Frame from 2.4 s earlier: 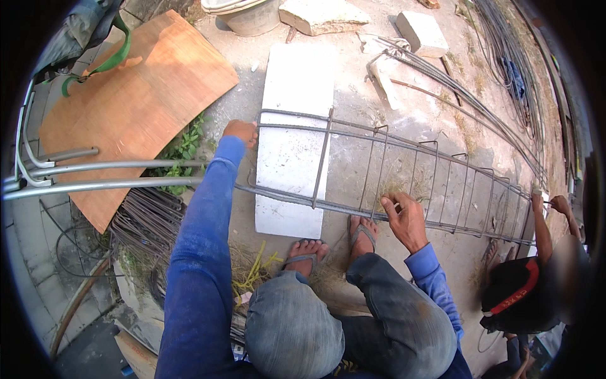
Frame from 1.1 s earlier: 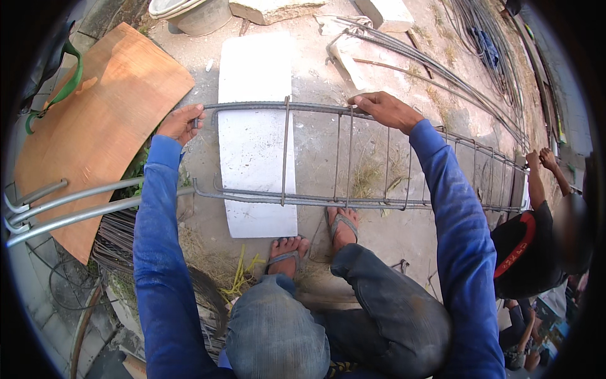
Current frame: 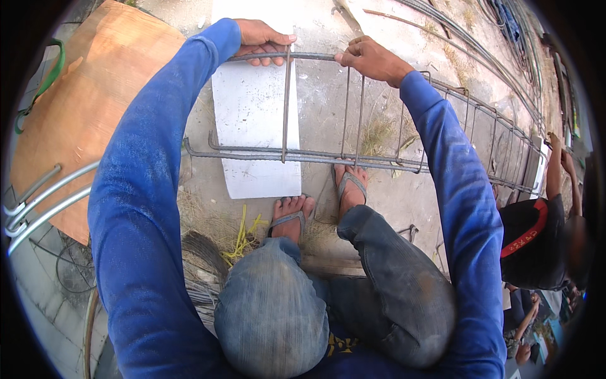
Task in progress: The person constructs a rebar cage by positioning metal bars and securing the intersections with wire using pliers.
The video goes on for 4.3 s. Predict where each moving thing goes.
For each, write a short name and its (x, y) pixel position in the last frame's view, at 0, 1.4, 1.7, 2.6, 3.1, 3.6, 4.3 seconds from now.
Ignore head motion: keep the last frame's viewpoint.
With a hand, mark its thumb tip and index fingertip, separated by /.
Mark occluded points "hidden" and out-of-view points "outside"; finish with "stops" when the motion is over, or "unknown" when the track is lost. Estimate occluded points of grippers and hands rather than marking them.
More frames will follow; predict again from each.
long steel rebar cage: (379, 116) (408, 120) (388, 115) stops
thin piece of tie wire: hidden (382, 248) (429, 183) (338, 239) (317, 253) (374, 196) (384, 67)
left hand: (299, 40)/(285, 55) (310, 37)/(297, 40) (347, 205)/(360, 204) (316, 250)/(331, 240) (303, 248)/(318, 247) (194, 108)/(199, 95) (190, 53)/(191, 58)
right hand: (334, 56)/(351, 66) (401, 244)/(408, 232) (489, 222)/(482, 222) (373, 264)/(399, 205) (335, 265)/(316, 290) (400, 194)/(404, 194) (383, 72)/(387, 78)

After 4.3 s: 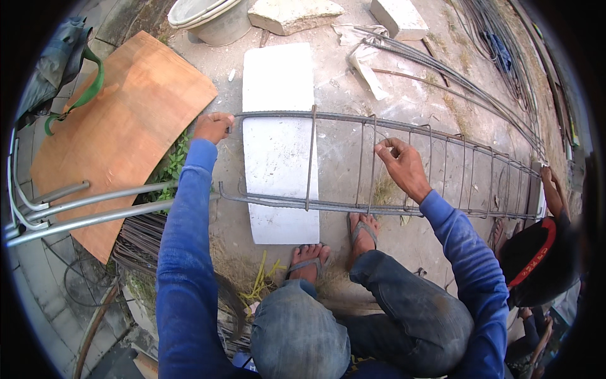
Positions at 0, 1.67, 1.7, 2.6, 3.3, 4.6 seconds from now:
thin piece of tie wire: (382, 139) hidden hidden (328, 125) (323, 87) (322, 123)
left hand: (229, 118)/(229, 122) (213, 120)/(214, 123) (213, 119)/(214, 122) (300, 96)/(286, 125) (320, 83)/(306, 102) (294, 93)/(290, 102)
right hand: (380, 145)/(384, 147) (284, 113)/(306, 119) (284, 113)/(305, 119) (287, 111)/(308, 123) (330, 74)/(333, 90) (322, 116)/(330, 127)

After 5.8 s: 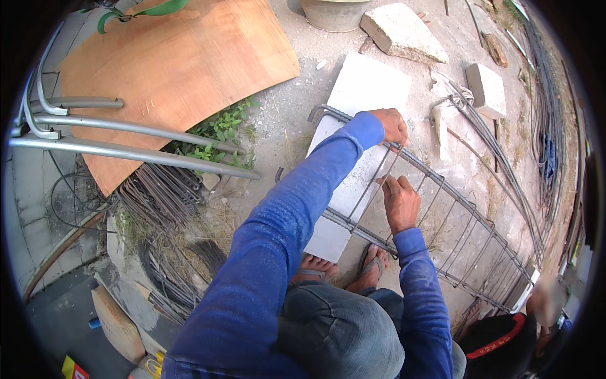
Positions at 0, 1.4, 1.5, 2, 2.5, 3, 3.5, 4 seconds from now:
long steel rebar cage: (431, 216) (455, 201) (455, 199) (454, 199) (453, 199) (453, 198) (458, 192) (457, 192)
thin piece of tie wire: (383, 175) (420, 137) (420, 135) (422, 140) (418, 138) (420, 135) (425, 129) (424, 127)
left hand: (408, 146)/(401, 143) (421, 135)/(416, 135) (420, 134)/(415, 134) (421, 135)/(417, 136) (420, 134)/(415, 136) (422, 134)/(414, 137) (426, 126)/(419, 132) (421, 128)/(418, 133)
right hand: (383, 183)/(386, 182) (426, 136)/(424, 140) (422, 137)/(424, 138) (425, 142)/(417, 150) (420, 142)/(419, 153) (427, 138)/(429, 139) (433, 129)/(433, 132) (431, 118)/(431, 124)

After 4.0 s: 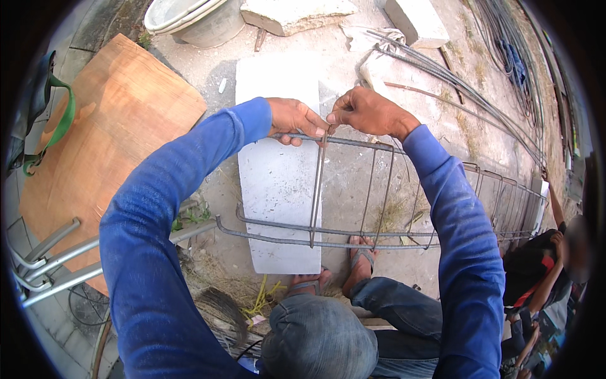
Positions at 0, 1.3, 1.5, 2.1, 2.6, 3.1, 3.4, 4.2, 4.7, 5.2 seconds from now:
long steel rebar cage: (401, 195) (402, 199) (406, 200) (408, 211) (400, 226) (403, 214) (397, 208) (397, 213) (417, 211) (435, 218)
thin piece of tie wire: (327, 129) (325, 143) (329, 143) (324, 145) (315, 159) (318, 129) (314, 132) (317, 133) (342, 138) (377, 165)
left hand: (322, 134)/(325, 137) (326, 134)/(330, 133) (330, 134)/(329, 133) (331, 139)/(311, 148) (323, 155)/(310, 166) (321, 143)/(310, 146) (315, 145)/(305, 145) (314, 144)/(310, 138) (339, 152)/(330, 140) (377, 166)/(367, 160)
right hand: (329, 116)/(335, 120) (319, 177)/(323, 156) (313, 186)/(320, 164) (293, 174)/(296, 178) (280, 178)/(287, 181) (315, 116)/(330, 124) (299, 124)/(314, 130) (330, 140)/(320, 128) (348, 143)/(352, 135) (492, 283)/(490, 270)

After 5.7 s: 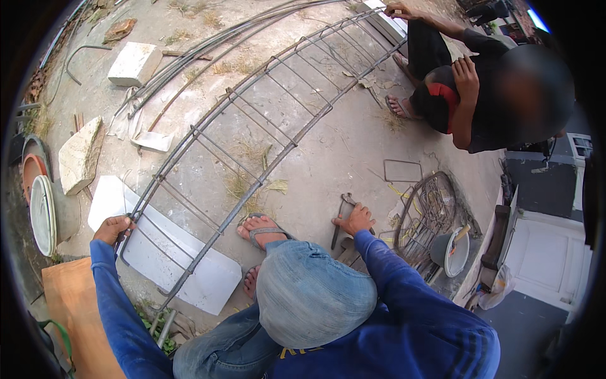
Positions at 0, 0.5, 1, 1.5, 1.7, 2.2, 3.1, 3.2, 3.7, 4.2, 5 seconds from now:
long steel rebar cage: (244, 142) (249, 138) (240, 145) (140, 246) (133, 248) (130, 253) (128, 268) (129, 268) (132, 270) (131, 275) (129, 275)
thin piece of tie wire: (134, 220) (121, 231) (110, 241) (100, 251) (100, 254) (98, 259) (96, 280) (96, 280) (100, 276) (103, 280) (95, 290)
long-handled metal pliers: (346, 216) (358, 186) (272, 203) (66, 270) (69, 263) (73, 264) (80, 290) (82, 291) (95, 291) (88, 293) (81, 305)
left hand: (128, 219)/(131, 223) (132, 215)/(134, 220) (133, 225)/(134, 217) (103, 261)/(103, 251) (102, 260)/(102, 252) (103, 262)/(100, 251) (105, 272)/(105, 262) (106, 273)/(106, 263) (109, 272)/(111, 265) (109, 275)/(110, 269) (103, 269)/(110, 274)
right hand: (332, 221)/(360, 205) (351, 196)/(360, 181) (294, 227)/(285, 216) (74, 224)/(66, 240) (73, 226)/(68, 239) (77, 227)/(74, 239) (92, 274)/(90, 257) (95, 276)/(94, 261) (111, 281)/(106, 266) (88, 267)/(84, 254) (81, 286)/(89, 270)

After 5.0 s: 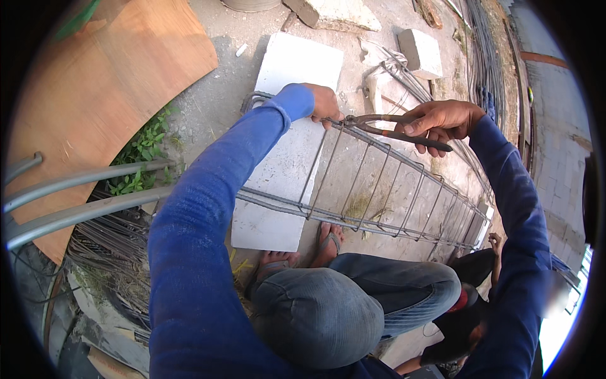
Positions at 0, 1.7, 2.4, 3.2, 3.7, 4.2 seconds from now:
long steel rebar cage: (386, 191) (373, 201) (371, 204) (360, 199) (351, 198) (347, 204)
thin piece of tie wire: (344, 123) (327, 133) (328, 136) (325, 133) (319, 133) (318, 136)
long-handled metal pliers: (388, 128) (370, 146) (365, 153) (367, 144) (357, 139) (361, 151)
left hand: (340, 121)/(324, 126) (325, 129)/(329, 122) (323, 130)/(327, 124) (303, 128)/(309, 109) (199, 175)/(195, 163) (206, 199)/(212, 174)
right hand: (404, 129)/(401, 136) (380, 148)/(385, 157) (393, 178)/(387, 143) (384, 152)/(386, 153) (388, 155)/(388, 126) (375, 162)/(385, 171)

